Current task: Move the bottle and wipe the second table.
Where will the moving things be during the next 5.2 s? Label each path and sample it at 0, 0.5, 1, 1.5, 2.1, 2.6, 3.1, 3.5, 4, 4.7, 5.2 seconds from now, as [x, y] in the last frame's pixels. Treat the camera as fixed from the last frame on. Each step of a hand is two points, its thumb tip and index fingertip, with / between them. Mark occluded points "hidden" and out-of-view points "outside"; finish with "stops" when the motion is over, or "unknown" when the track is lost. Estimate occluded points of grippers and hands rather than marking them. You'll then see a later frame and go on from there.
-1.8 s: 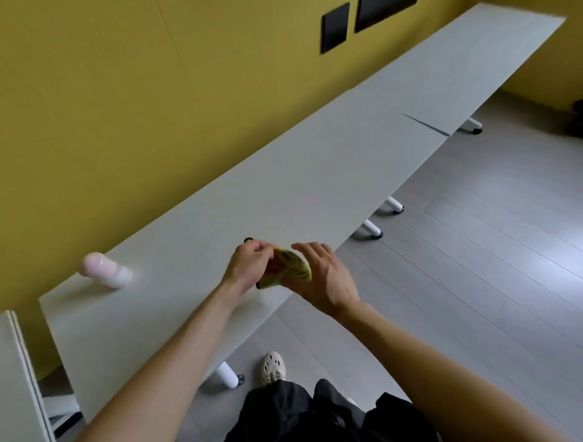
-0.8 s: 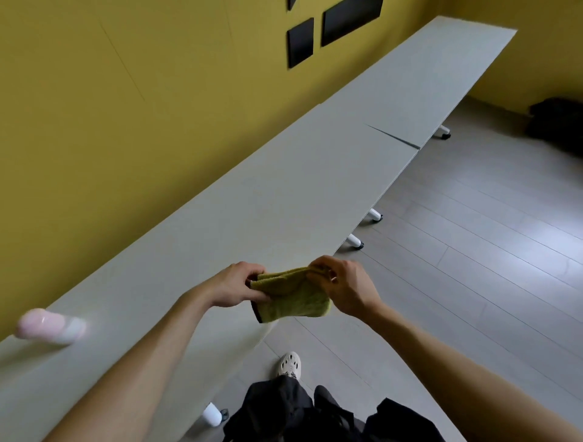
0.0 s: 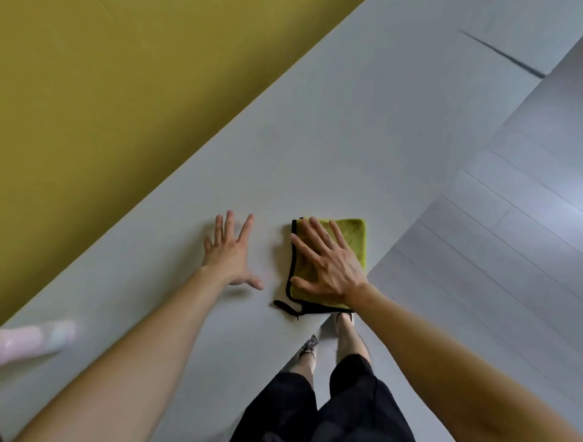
yellow-green cloth with black trim: [328, 263] [393, 201] [359, 146] [313, 220] [285, 212] [271, 175] [266, 132] [294, 98] [252, 137] [312, 90] [299, 100]
left hand: [265, 286]/[246, 211] [271, 284]/[253, 202] [272, 286]/[252, 203] [272, 283]/[243, 202] [258, 255]/[217, 198] [261, 232]/[196, 189] [260, 234]/[198, 193] [262, 233]/[200, 192] [263, 233]/[197, 195] [264, 233]/[197, 193] [266, 224]/[197, 187]
right hand: [291, 277]/[294, 231] [347, 211]/[363, 169] [327, 150]/[328, 121] [294, 237]/[274, 207] [273, 233]/[247, 213] [248, 199]/[230, 171] [241, 150]/[231, 125] [274, 112]/[261, 89] [238, 152]/[216, 134] [286, 96]/[294, 74] [283, 114]/[268, 90]

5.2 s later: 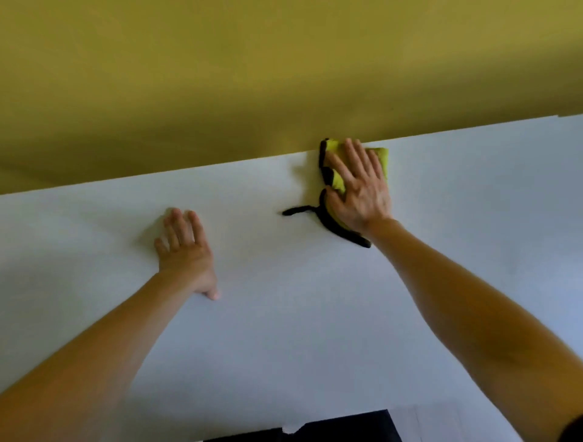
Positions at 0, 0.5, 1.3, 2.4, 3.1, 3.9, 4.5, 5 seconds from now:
yellow-green cloth with black trim: [354, 188] [364, 192] [443, 165] [424, 202] [372, 278] [502, 268] [465, 311] [486, 349]
left hand: [227, 296]/[184, 211] [329, 296]/[308, 202] [326, 295]/[321, 198] [323, 297]/[321, 201] [320, 302]/[320, 232] [328, 350]/[330, 260] [326, 351]/[329, 260] [326, 360]/[346, 313]
right hand: [328, 190]/[332, 152] [351, 200]/[342, 166] [412, 166]/[423, 136] [396, 207]/[406, 175] [357, 297]/[345, 267] [476, 260]/[492, 237] [425, 305]/[448, 283] [441, 341]/[466, 318]

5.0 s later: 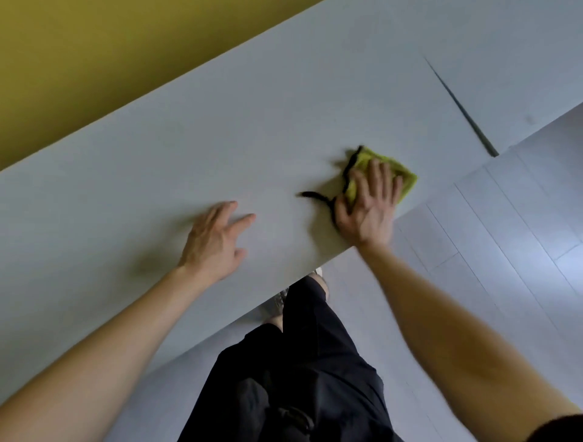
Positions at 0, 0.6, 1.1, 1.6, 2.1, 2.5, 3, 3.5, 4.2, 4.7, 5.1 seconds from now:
yellow-green cloth with black trim: [374, 189] [384, 180] [448, 140] [406, 85] [415, 109] [398, 161] [353, 153] [384, 47] [322, 123] [300, 80] [345, 28]
left hand: [249, 256]/[250, 210] [258, 229]/[250, 209] [326, 151]/[308, 134] [312, 156]/[296, 138] [313, 154]/[296, 138] [311, 156]/[296, 139] [310, 156]/[295, 139] [307, 156]/[295, 138] [262, 117]/[250, 106] [263, 118]/[245, 99] [264, 120]/[248, 95]
right hand: [339, 200]/[352, 172] [344, 196]/[360, 168] [423, 153]/[429, 121] [378, 90]/[382, 58] [390, 123]/[386, 90] [393, 187]/[372, 158] [348, 181]/[326, 154] [356, 54]/[356, 24] [316, 146]/[291, 120] [278, 98]/[267, 67] [317, 40]/[320, 10]

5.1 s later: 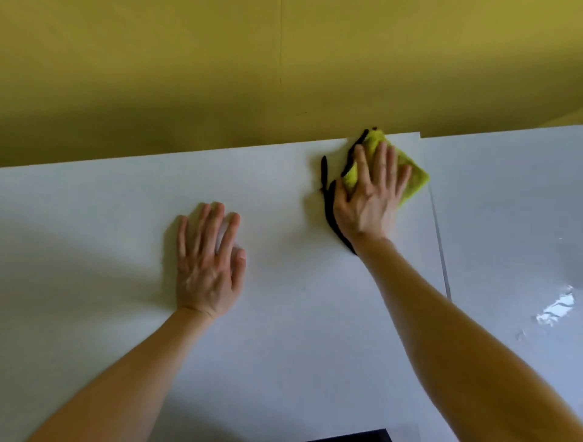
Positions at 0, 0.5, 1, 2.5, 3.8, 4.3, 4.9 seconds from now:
yellow-green cloth with black trim: [377, 184] [400, 172] [411, 180] [432, 315] [510, 380] [494, 350] [414, 231]
white rectangular wheeled table: [150, 301] [150, 301] [150, 301] [217, 301] [278, 273] [245, 272] [245, 272]
left hand: [236, 246]/[230, 212] [234, 247]/[223, 214] [239, 245]/[240, 212] [336, 256]/[345, 227] [476, 315]/[506, 264] [421, 246]/[430, 216] [365, 229]/[369, 192]
right hand: [340, 181]/[359, 148] [369, 162]/[391, 136] [382, 176]/[397, 143] [405, 306]/[428, 273] [477, 358]/[518, 344] [476, 334]/[494, 316] [406, 227]/[432, 212]

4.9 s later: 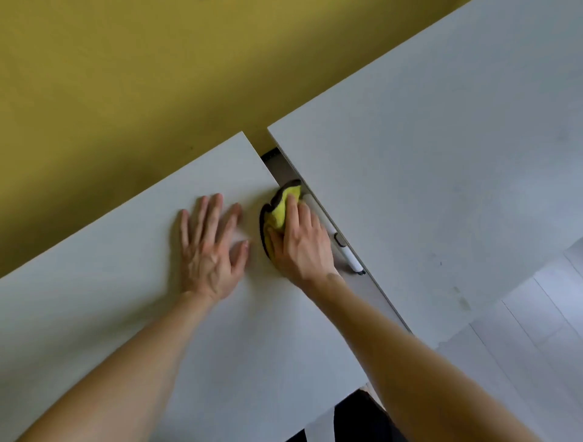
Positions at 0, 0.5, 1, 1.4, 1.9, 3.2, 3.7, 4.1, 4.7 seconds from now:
yellow-green cloth with black trim: [285, 219] [278, 208] [255, 174] [282, 221] [302, 250] [351, 330] [298, 243] [346, 323] [361, 353]
left hand: [243, 238]/[230, 205] [245, 240]/[228, 205] [244, 236]/[224, 203] [246, 240]/[230, 205] [243, 242]/[227, 205] [252, 249]/[241, 230] [275, 319]/[266, 284] [274, 320]/[268, 284] [276, 323]/[273, 285]
right hand: [274, 220]/[295, 194] [257, 214]/[282, 183] [233, 165]/[259, 142] [277, 209]/[284, 188] [296, 242]/[303, 217] [345, 319]/[356, 291] [282, 238]/[297, 215] [329, 301]/[346, 279] [371, 337]/[395, 325]

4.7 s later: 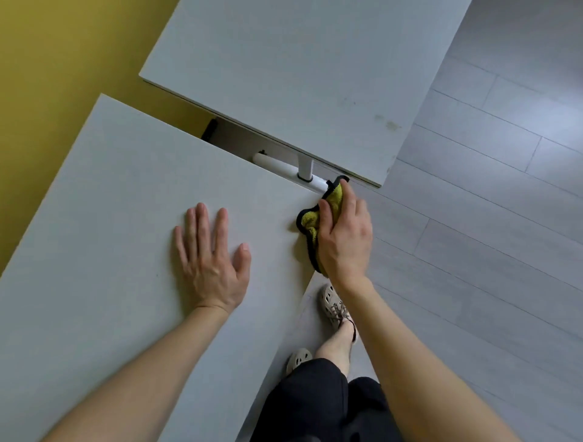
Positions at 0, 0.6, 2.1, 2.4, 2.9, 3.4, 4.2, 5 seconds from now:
yellow-green cloth with black trim: [327, 223] [313, 231] [259, 371] [308, 246] [291, 292] [248, 402] [235, 411] [235, 427]
left hand: [239, 240]/[217, 210] [264, 256]/[272, 224] [240, 295]/[248, 266] [235, 368]/[242, 331] [231, 369]/[234, 329] [222, 365]/[227, 331] outside outside
right hand: [325, 203]/[343, 183] [323, 217]/[346, 193] [254, 370]/[281, 330] [305, 246]/[335, 212] [285, 289]/[315, 258] [238, 399]/[276, 361] [221, 412]/[237, 381] [226, 427]/[238, 402]

